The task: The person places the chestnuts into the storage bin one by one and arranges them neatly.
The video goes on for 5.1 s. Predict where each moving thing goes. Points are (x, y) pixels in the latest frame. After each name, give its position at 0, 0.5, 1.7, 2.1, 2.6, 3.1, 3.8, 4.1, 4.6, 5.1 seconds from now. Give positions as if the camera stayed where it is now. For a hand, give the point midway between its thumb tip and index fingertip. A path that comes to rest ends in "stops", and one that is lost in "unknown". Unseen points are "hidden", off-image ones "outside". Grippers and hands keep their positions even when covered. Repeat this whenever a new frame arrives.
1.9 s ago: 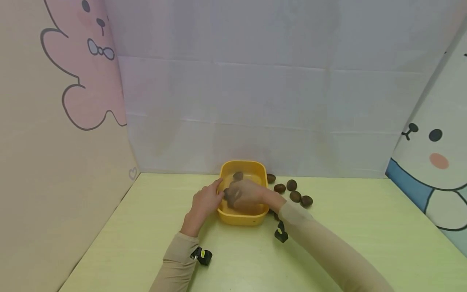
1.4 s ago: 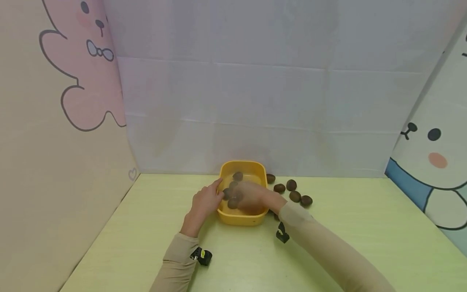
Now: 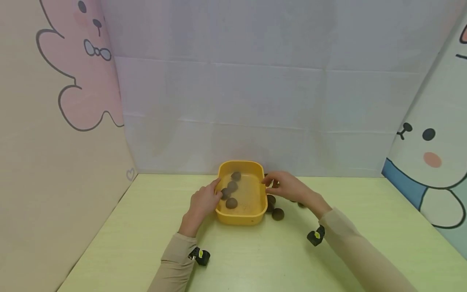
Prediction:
brown chestnut: (302, 204) (302, 204) (304, 200) (304, 197) (294, 188) (281, 179) (263, 169) (254, 168) (247, 169) (242, 173)
right hand: (263, 188) (279, 190) (300, 201) (300, 198) (290, 191) (280, 181) (261, 172) (253, 169) (246, 171) (243, 174)

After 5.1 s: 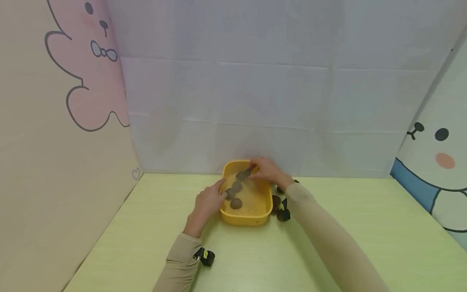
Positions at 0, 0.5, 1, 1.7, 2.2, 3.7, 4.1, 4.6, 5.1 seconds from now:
brown chestnut: (280, 190) (280, 190) (280, 190) (280, 190) (280, 190) (283, 189) (282, 183) (270, 171) (254, 169)
right hand: (248, 175) (248, 178) (248, 177) (248, 176) (262, 169) (282, 190) (279, 185) (269, 173) (254, 171)

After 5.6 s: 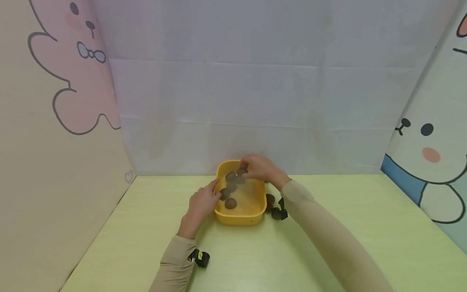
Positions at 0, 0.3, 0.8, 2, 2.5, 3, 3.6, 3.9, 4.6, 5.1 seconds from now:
brown chestnut: (292, 195) (292, 195) (292, 195) (292, 195) (292, 195) (292, 194) (291, 193) (288, 187) (270, 177) (255, 178)
right hand: (241, 174) (238, 179) (240, 179) (265, 176) (281, 184) (288, 193) (289, 193) (285, 188) (267, 180) (253, 180)

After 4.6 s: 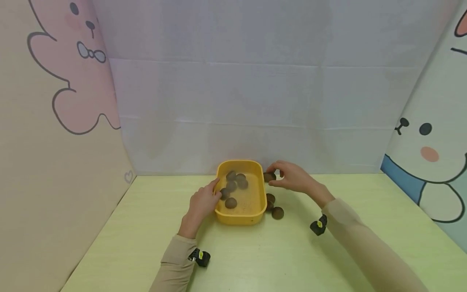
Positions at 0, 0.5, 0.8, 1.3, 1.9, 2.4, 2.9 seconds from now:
brown chestnut: (269, 177) (255, 177) (249, 180) (243, 184) (240, 189) (241, 193) (241, 193)
right hand: (267, 179) (252, 180) (246, 182) (239, 186) (238, 193) (244, 188) (257, 186)

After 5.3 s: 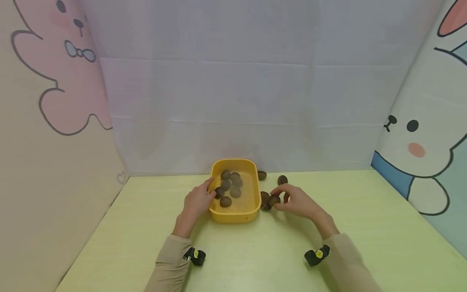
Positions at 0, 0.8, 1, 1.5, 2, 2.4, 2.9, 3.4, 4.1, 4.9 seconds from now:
brown chestnut: (274, 200) (257, 188) (250, 188) (240, 191) (235, 193) (235, 198) stops
right hand: (272, 201) (255, 190) (247, 189) (237, 192) (235, 201) (233, 201) (244, 188) (255, 188) (265, 195) (264, 205)

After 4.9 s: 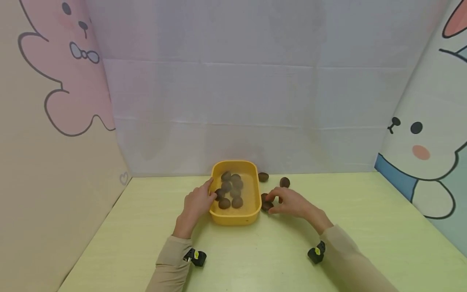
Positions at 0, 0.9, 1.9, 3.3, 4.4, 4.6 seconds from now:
brown chestnut: (267, 206) (272, 196) (255, 172) (246, 176) stops
right hand: (267, 207) (268, 198) (254, 174) (246, 177) (256, 174) (257, 177)

